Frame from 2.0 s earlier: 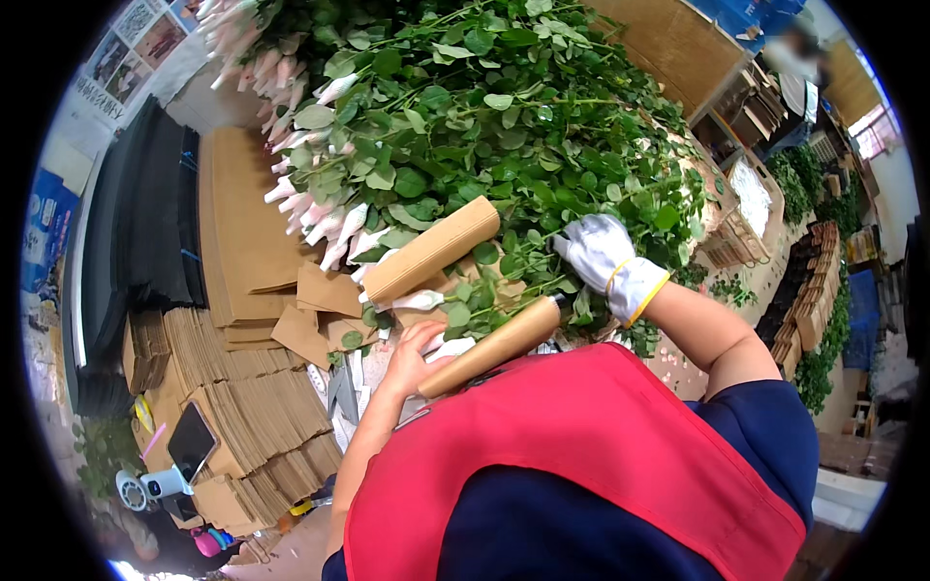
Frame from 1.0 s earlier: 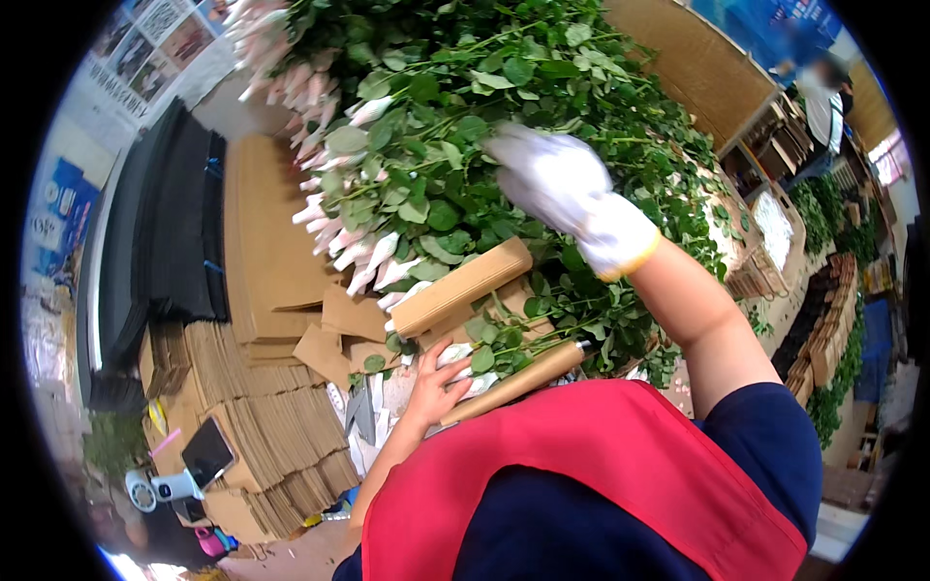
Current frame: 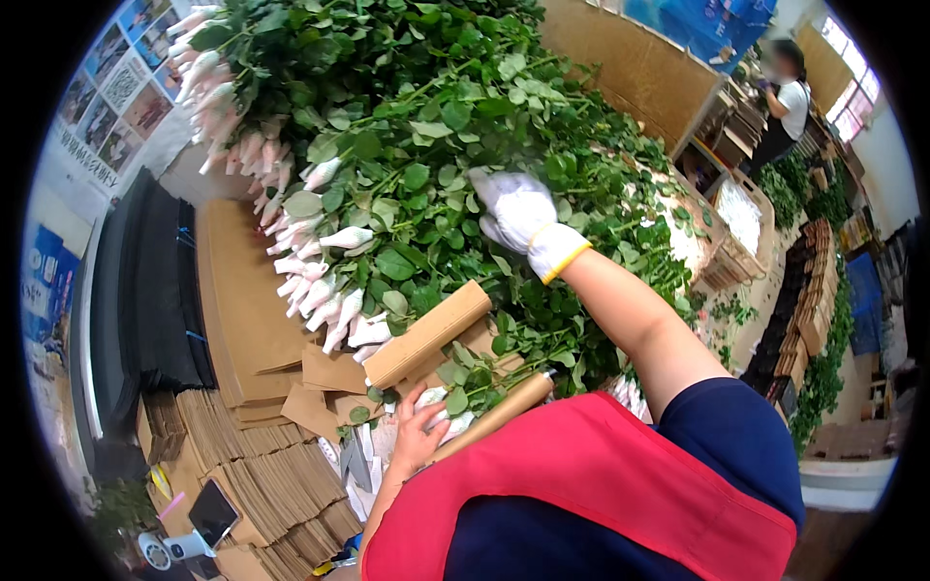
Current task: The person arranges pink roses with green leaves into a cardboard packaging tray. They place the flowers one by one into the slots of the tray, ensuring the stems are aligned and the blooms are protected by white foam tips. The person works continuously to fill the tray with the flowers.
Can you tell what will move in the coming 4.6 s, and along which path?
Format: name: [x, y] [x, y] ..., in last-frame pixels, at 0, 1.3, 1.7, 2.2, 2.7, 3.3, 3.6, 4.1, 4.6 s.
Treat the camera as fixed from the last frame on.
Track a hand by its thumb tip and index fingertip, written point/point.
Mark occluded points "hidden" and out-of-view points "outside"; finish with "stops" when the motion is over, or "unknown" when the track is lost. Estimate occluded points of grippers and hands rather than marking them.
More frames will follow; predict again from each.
pink rose with leafy stem: hidden hidden hidden hidden hidden hidden [427, 291] [391, 249] [376, 222]
pink rose with leafy stem: hidden hidden hidden hidden hidden hidden [390, 298] [348, 215] [382, 112]
white foam net sleeve: hidden hidden hidden hidden hidden hidden hidden [385, 252] [373, 223]
left hand: [448, 426]/[443, 407] [451, 417]/[443, 396] [449, 418]/[433, 387] [449, 423]/[440, 389] [437, 422]/[428, 388] [432, 408]/[422, 378] [454, 402]/[441, 372] [449, 409]/[429, 383] [460, 422]/[429, 382]
right hand: [493, 214]/[480, 180] [552, 294]/[535, 284] [514, 268]/[513, 260] [417, 90]/[419, 88] unknown

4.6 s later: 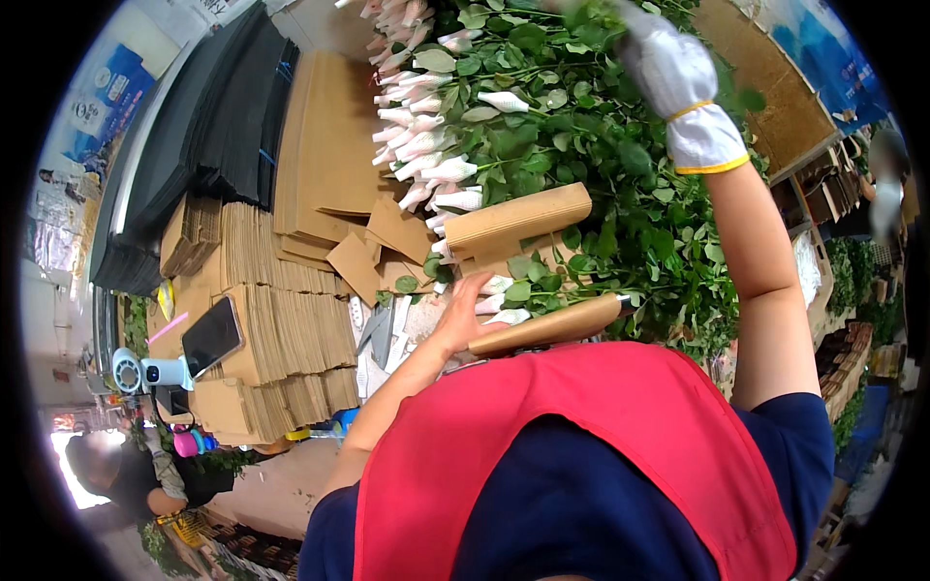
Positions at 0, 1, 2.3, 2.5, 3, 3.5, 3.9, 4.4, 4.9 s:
pink rose with leafy stem: [559, 6] [483, 269] stops
bunch of white foam sleeves: hidden [496, 286] [477, 294] [422, 331] [410, 331] hidden hidden hidden hidden
white foam net sleeve: [507, 317] [507, 317] [507, 317] [507, 317] [508, 323] [452, 331] hidden hidden hidden
left hand: [504, 327]/[490, 276] [505, 315]/[503, 281] [440, 283]/[437, 290] [414, 301]/[397, 296] [497, 330]/[491, 340] [436, 344]/[428, 339] [488, 322]/[501, 300] [507, 334]/[504, 303] [494, 322]/[500, 296]
right hand: [626, 47]/[613, 24] [555, 280]/[526, 256] [544, 308]/[517, 278] [541, 309]/[513, 280] [542, 308]/[512, 277] [543, 306]/[510, 278] [543, 304]/[511, 275] stops

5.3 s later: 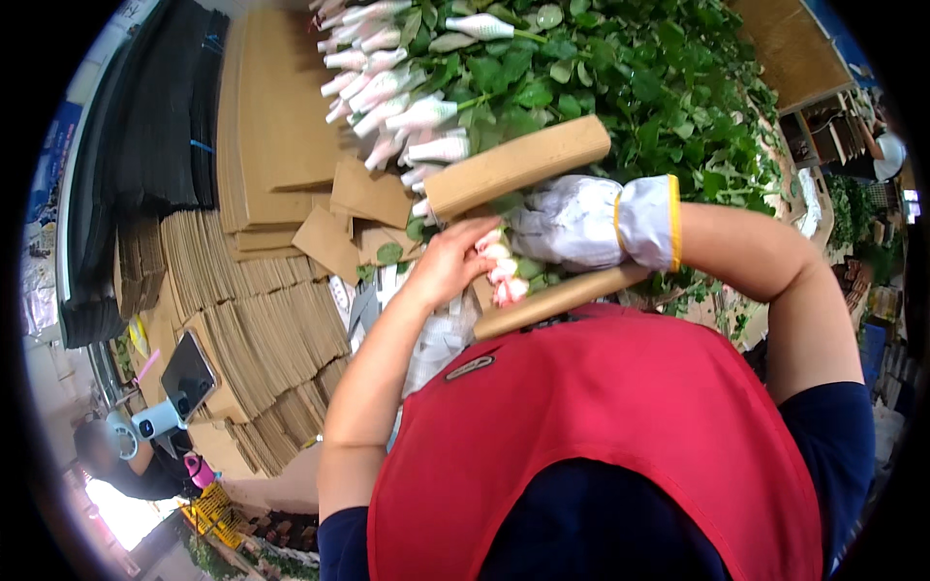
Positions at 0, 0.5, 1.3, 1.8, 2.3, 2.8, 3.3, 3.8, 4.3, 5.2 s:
pink rose with leafy stem: [482, 26] [550, 1] [546, 238] [484, 221] [473, 220] stops
white foam net sleeve: [478, 26] [544, 1] [512, 243] [516, 246] hidden hidden hidden hidden hidden hidden
left hand: [492, 268]/[497, 223] [494, 269]/[491, 226] [494, 249]/[499, 229] [500, 256]/[502, 229] [461, 290]/[453, 256] [519, 289]/[502, 246] [515, 278]/[497, 241] [518, 283]/[499, 244] [511, 274]/[493, 241] [506, 261]/[497, 228]
right hand: [555, 250]/[524, 227] [579, 46]/[572, 29] [598, 215]/[598, 205] [539, 210]/[505, 198] [547, 276]/[525, 258] [539, 271]/[542, 261] [533, 250]/[535, 237] [513, 231]/[511, 216] [524, 234]/[525, 223] [515, 269]/[529, 246]

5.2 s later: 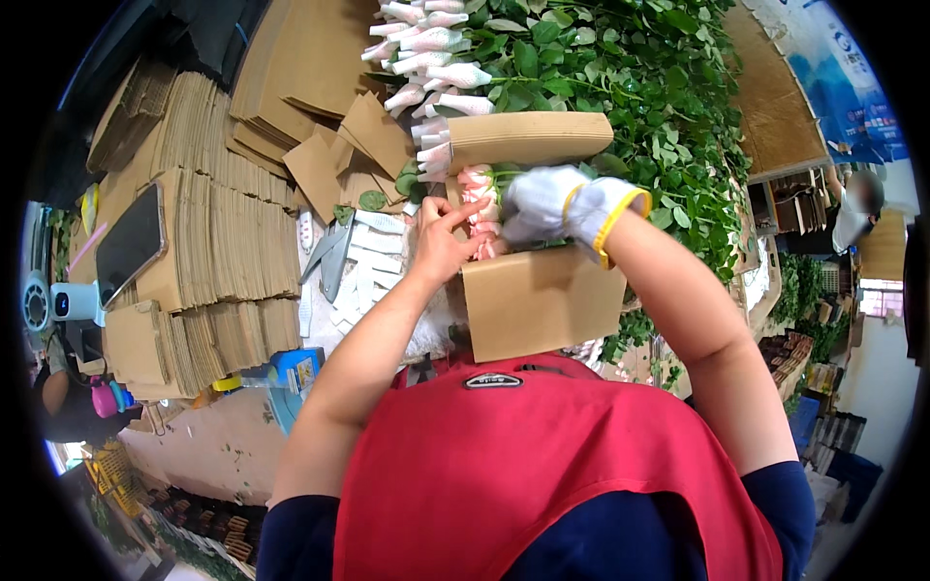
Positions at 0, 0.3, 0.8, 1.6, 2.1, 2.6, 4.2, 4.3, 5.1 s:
long corrugated cardboard sheet: hidden hidden hidden hidden hidden [546, 207] [520, 210] [525, 212] [464, 232]
small flat cardboard piece: hidden hidden hidden hidden hidden hidden [674, 278] [704, 321] [506, 225]
left hand: [484, 239]/[486, 203] [486, 243]/[488, 206] [488, 253]/[489, 215] [491, 254]/[488, 216] [482, 249]/[488, 210] [484, 249]/[484, 209] [455, 176]/[449, 155] [454, 178]/[449, 155] [442, 193]/[443, 168]
right hand: [504, 233]/[518, 219] [509, 250]/[534, 242] [499, 257]/[532, 251] [509, 204]/[518, 188] [539, 203]/[541, 182] [550, 295]/[519, 271] [640, 200]/[586, 144] [682, 232]/[605, 161] [508, 195]/[506, 199]

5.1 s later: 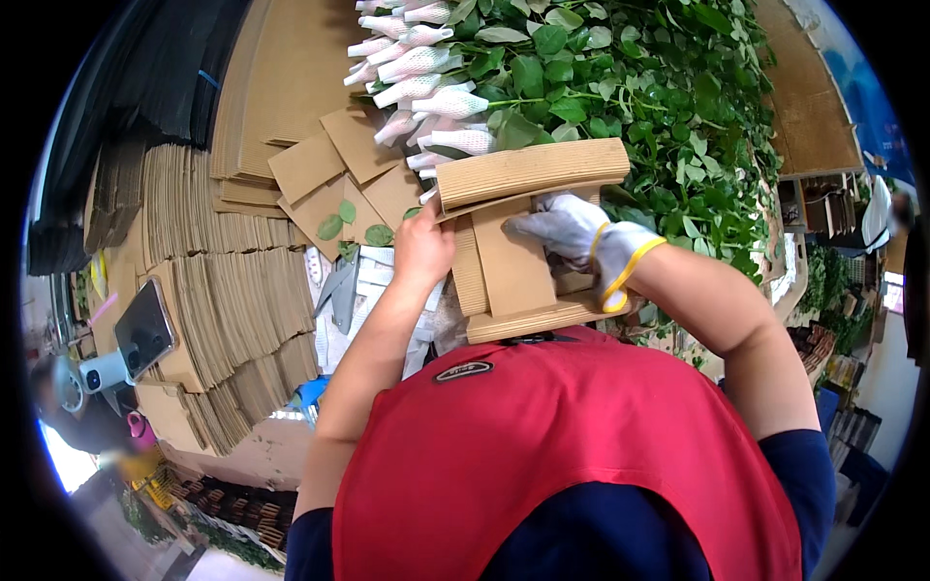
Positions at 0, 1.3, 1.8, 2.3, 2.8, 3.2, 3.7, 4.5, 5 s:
long corrugated cardboard sheet: [468, 269] [542, 226] stops
small flat cardboard piece: [511, 261] [549, 234] [522, 245] stops
pink rose with leafy stem: hidden hidden outside [499, 304] stops
pink rose with leafy stem: hidden hidden hidden hidden outside [806, 275] hidden hidden hidden
pink rose with leafy stem: hidden hidden hidden hidden hidden hidden hidden [367, 246] [508, 280]
left hand: [446, 221]/[445, 194] [478, 298]/[496, 229] [483, 287]/[490, 270] [486, 305]/[501, 275] [491, 315]/[501, 287] [489, 303]/[495, 277] [473, 304]/[479, 279] [480, 296]/[487, 272] [487, 305]/[493, 273]
right hand: [513, 229]/[513, 225] [521, 297]/[524, 278] [705, 113]/[695, 87] [663, 191]/[640, 156] [683, 14]/outside [831, 289]/[836, 282] [587, 8]/outside [643, 196]/[648, 190] [635, 141]/[637, 134]

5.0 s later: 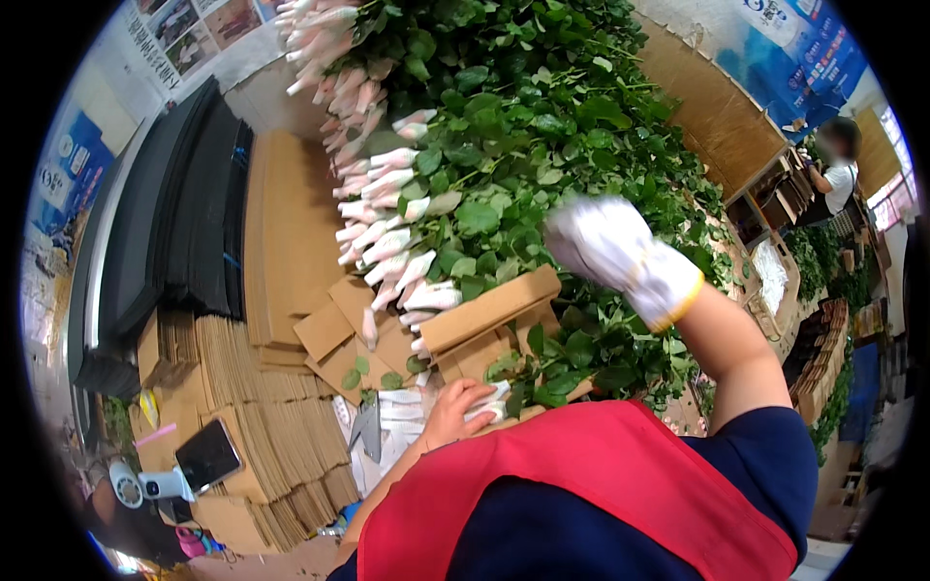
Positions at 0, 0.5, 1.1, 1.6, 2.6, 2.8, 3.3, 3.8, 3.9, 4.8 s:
pink rose with leafy stem: [417, 269] [433, 234] [320, 294] [602, 149] hidden hidden hidden hidden hidden hidden
pink rose with leafy stem: hidden hidden hidden hidden [439, 345] [471, 362] [479, 372] stops
pink rose with leafy stem: hidden hidden hidden hidden hidden hidden hidden [472, 72] [495, 29] [406, 313]
left hand: [487, 419]/[486, 393] [484, 415]/[486, 386] [477, 409]/[471, 377] [483, 411]/[476, 380] [484, 417]/[477, 384] [487, 416]/[484, 384] [480, 400]/[481, 382] [484, 391]/[486, 379] [483, 390]/[485, 379] [477, 387]/[466, 360]
right hand: [565, 255]/[566, 248] [498, 191]/[491, 179] [447, 223]/[438, 209] [638, 136]/[634, 118] [580, 307]/[563, 283] [560, 344]/[547, 335] [613, 238]/[612, 210] [660, 215]/[661, 190] [678, 226]/[674, 201] [665, 285]/[656, 273]

